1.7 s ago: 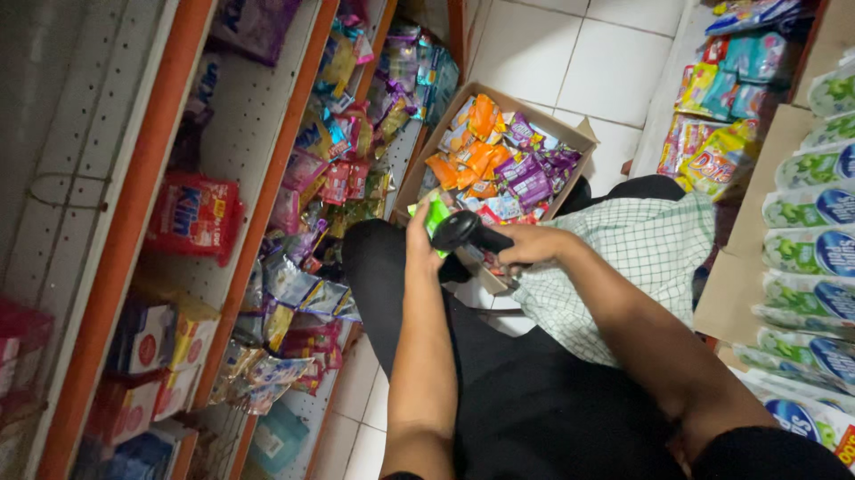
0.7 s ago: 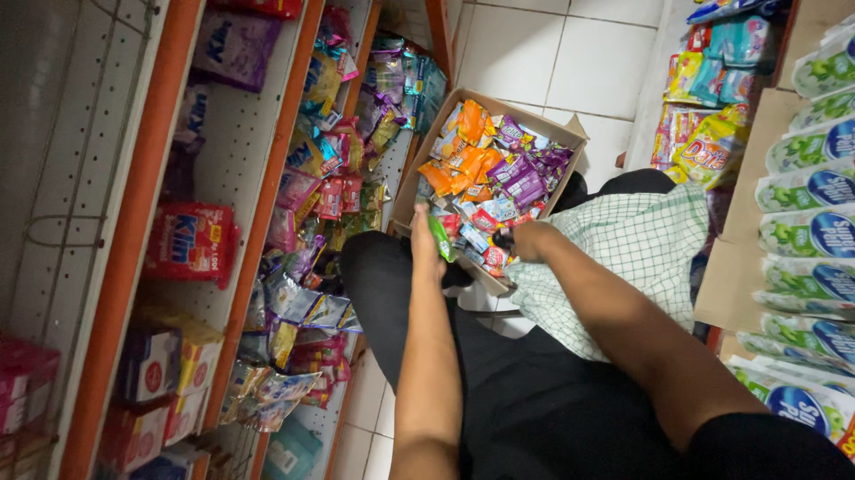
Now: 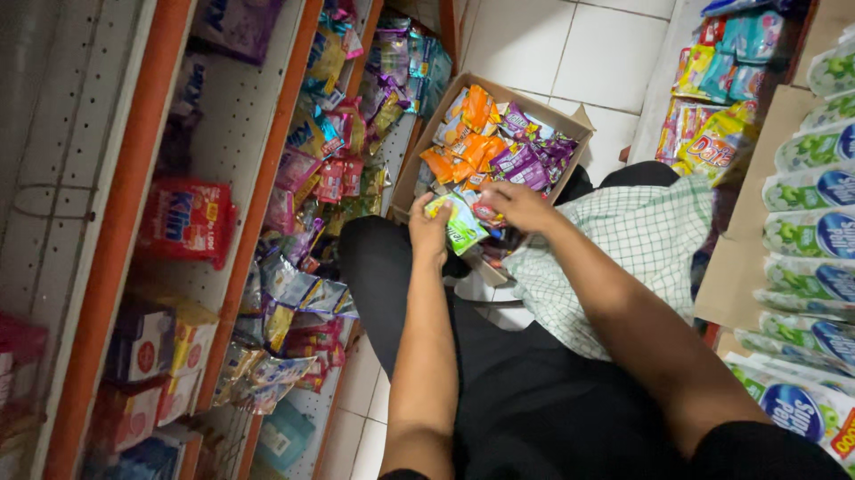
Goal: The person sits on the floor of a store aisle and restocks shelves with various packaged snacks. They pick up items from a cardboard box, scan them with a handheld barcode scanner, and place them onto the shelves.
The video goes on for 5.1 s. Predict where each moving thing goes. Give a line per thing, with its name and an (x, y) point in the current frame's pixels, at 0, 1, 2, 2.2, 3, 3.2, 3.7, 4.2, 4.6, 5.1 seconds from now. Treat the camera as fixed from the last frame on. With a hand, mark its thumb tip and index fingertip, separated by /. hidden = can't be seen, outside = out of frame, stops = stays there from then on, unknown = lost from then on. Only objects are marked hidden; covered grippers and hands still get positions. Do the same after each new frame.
green Jelita packet: (458, 221) (333, 245) hidden hidden hidden hidden hidden hidden hidden hidden
left hand: (448, 206)/(435, 196) (316, 279)/(308, 263) unknown
right hand: (486, 202)/(484, 193) (362, 241)/(355, 231) unknown

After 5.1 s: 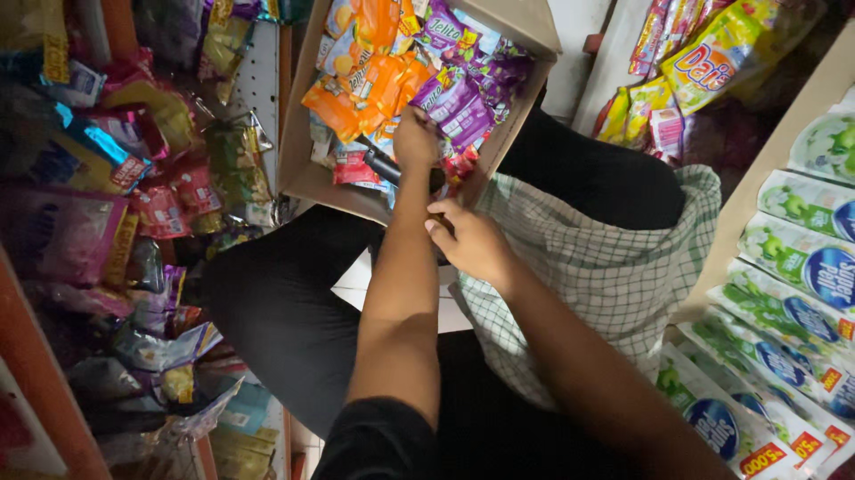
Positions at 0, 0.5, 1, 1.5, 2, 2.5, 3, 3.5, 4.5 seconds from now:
purple Jelita packet: hidden (400, 137) (379, 216) (407, 235) (404, 244) (419, 256) (432, 267) (428, 271) (407, 238)
white and green checkered cloth: (588, 273) (588, 273) (588, 284) (577, 319) (569, 330) (574, 330) (574, 319) (575, 322) (574, 327)
left hand: (433, 123)/(422, 120) (388, 149)/(382, 155) (333, 211)/(344, 199) (390, 220)/(402, 213) (408, 243)/(406, 226) (420, 255)/(414, 238) (437, 273)/(438, 255) (439, 271)/(441, 254) (416, 247)/(416, 230)
right hand: (429, 223)/(433, 207) (444, 233)/(458, 221) (472, 194)/(472, 187) (430, 232)/(448, 208) (421, 235)/(439, 218) stops

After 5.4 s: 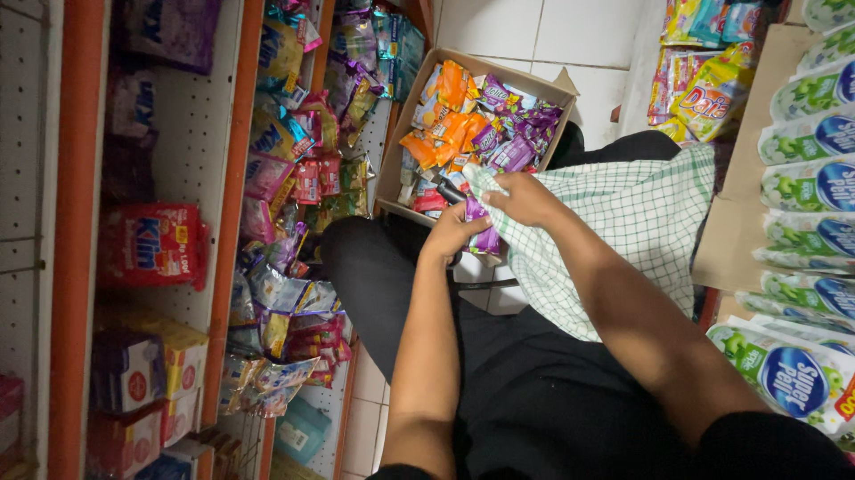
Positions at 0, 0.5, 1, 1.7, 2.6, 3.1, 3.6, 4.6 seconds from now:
purple Jelita packet: (481, 228) (484, 230) (479, 221) (474, 212) (472, 203) (465, 199) (466, 195) hidden
white and green checkered cloth: (607, 232) (601, 230) (605, 232) (606, 234) (602, 234) (604, 234) (604, 233) (582, 232)
left hand: (488, 222)/(491, 210) (491, 226)/(494, 217) (487, 217)/(489, 208) (477, 210)/(476, 198) (473, 209)/(469, 196) (465, 202)/(465, 192) (466, 200)/(463, 187) (450, 202)/(461, 194)
right hand: (482, 198)/(485, 190) (478, 196)/(491, 196) (483, 196)/(488, 190) (488, 184)/(496, 185) (487, 176)/(487, 177) (486, 179)/(488, 179) (487, 179)/(489, 182) (464, 203)/(468, 172)

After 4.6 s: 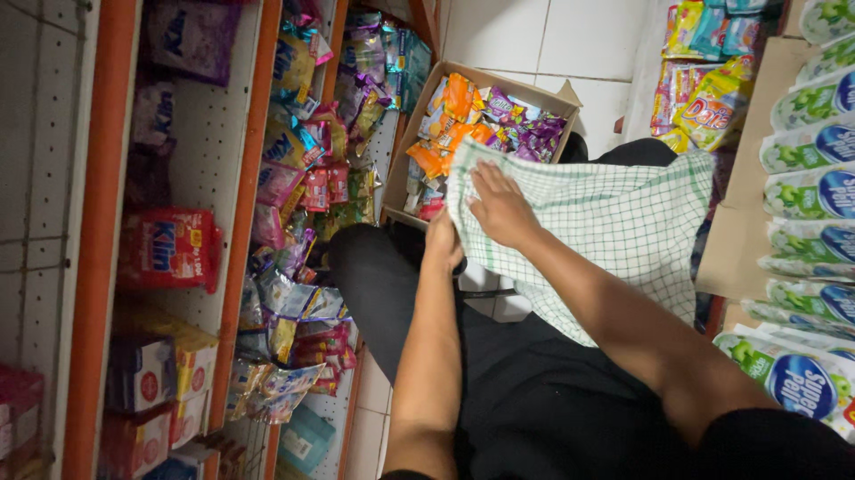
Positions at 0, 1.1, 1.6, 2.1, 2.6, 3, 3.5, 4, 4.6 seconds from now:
purple Jelita packet: hidden hidden (454, 193) (463, 198) (473, 203) (470, 195) (404, 183) (424, 185) (442, 190)
white and green checkered cloth: (588, 233) (601, 238) (599, 236) (580, 232) (606, 239) (602, 238) (610, 245) (619, 246) (619, 246)
left hand: (455, 203)/(465, 195) (457, 200)/(475, 193) (449, 195)/(460, 195) (448, 201)/(464, 191) (480, 213)/(489, 197) (482, 212)/(482, 187) (410, 191)/(401, 178) (434, 191)/(414, 173) (433, 185)/(434, 173)
right hand: (469, 204)/(472, 173) (488, 177)/(499, 178) (483, 188)/(493, 183) (455, 224)/(456, 189) (485, 187)/(488, 179) (485, 184)/(484, 172) (473, 236)/(483, 227) (470, 182)/(475, 185) (481, 210)/(481, 193)

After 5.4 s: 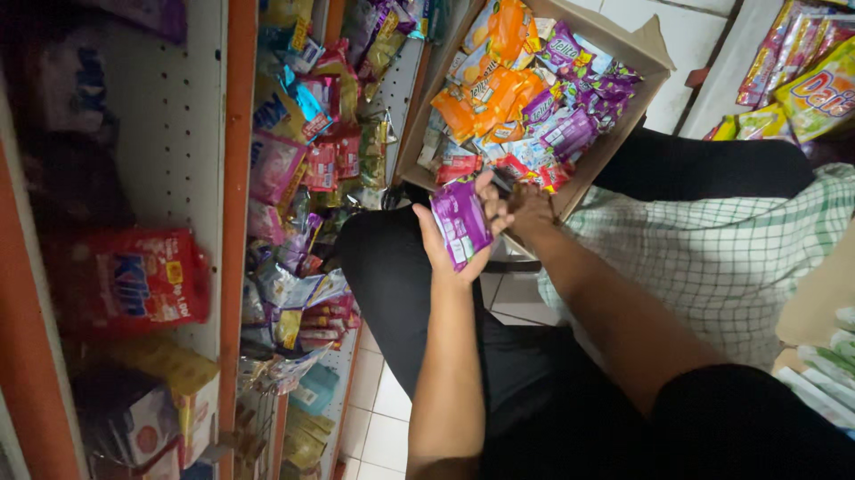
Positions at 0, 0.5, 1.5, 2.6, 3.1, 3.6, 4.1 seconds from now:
black handheld barcode scanner: (505, 183) (534, 203) (531, 212) (512, 234) hidden hidden hidden
purple Jelita packet: (461, 223) (490, 225) (479, 246) (452, 231) (467, 244) (428, 308) outside
left hand: (414, 207)/(487, 175) (487, 206)/(508, 196) (440, 216)/(490, 217) (421, 210)/(452, 207) (448, 235)/(442, 230) (406, 343)/(392, 322) outside
right hand: (505, 213)/(516, 185) (538, 216)/(539, 185) (527, 241)/(548, 181) (506, 242)/(517, 215) (494, 235)/(480, 233) (446, 285)/(444, 278) outside

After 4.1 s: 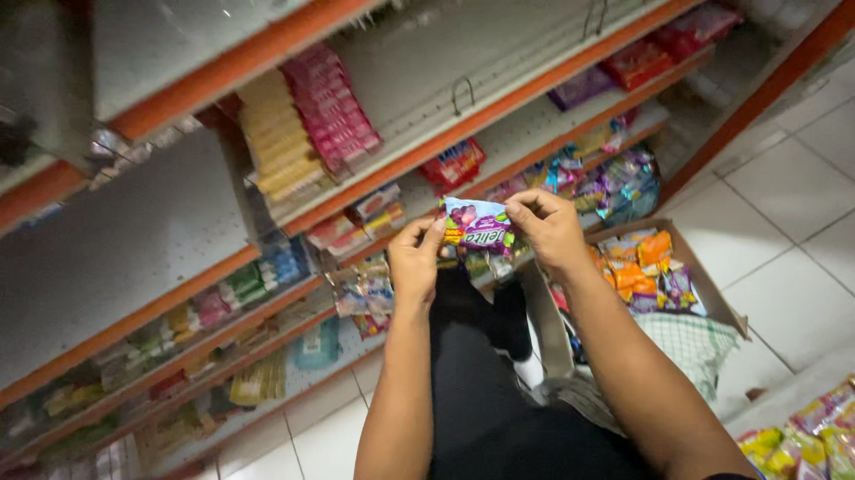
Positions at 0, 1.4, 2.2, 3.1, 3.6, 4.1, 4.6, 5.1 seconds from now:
purple Jelita packet: (477, 225) outside outside outside outside outside outside hidden
left hand: (441, 227)/(446, 225) outside outside outside outside outside (386, 5)/outside (596, 281)/(592, 279)
right hand: (513, 210)/(509, 209) outside outside outside outside outside (480, 44)/(466, 25) (582, 316)/(584, 328)

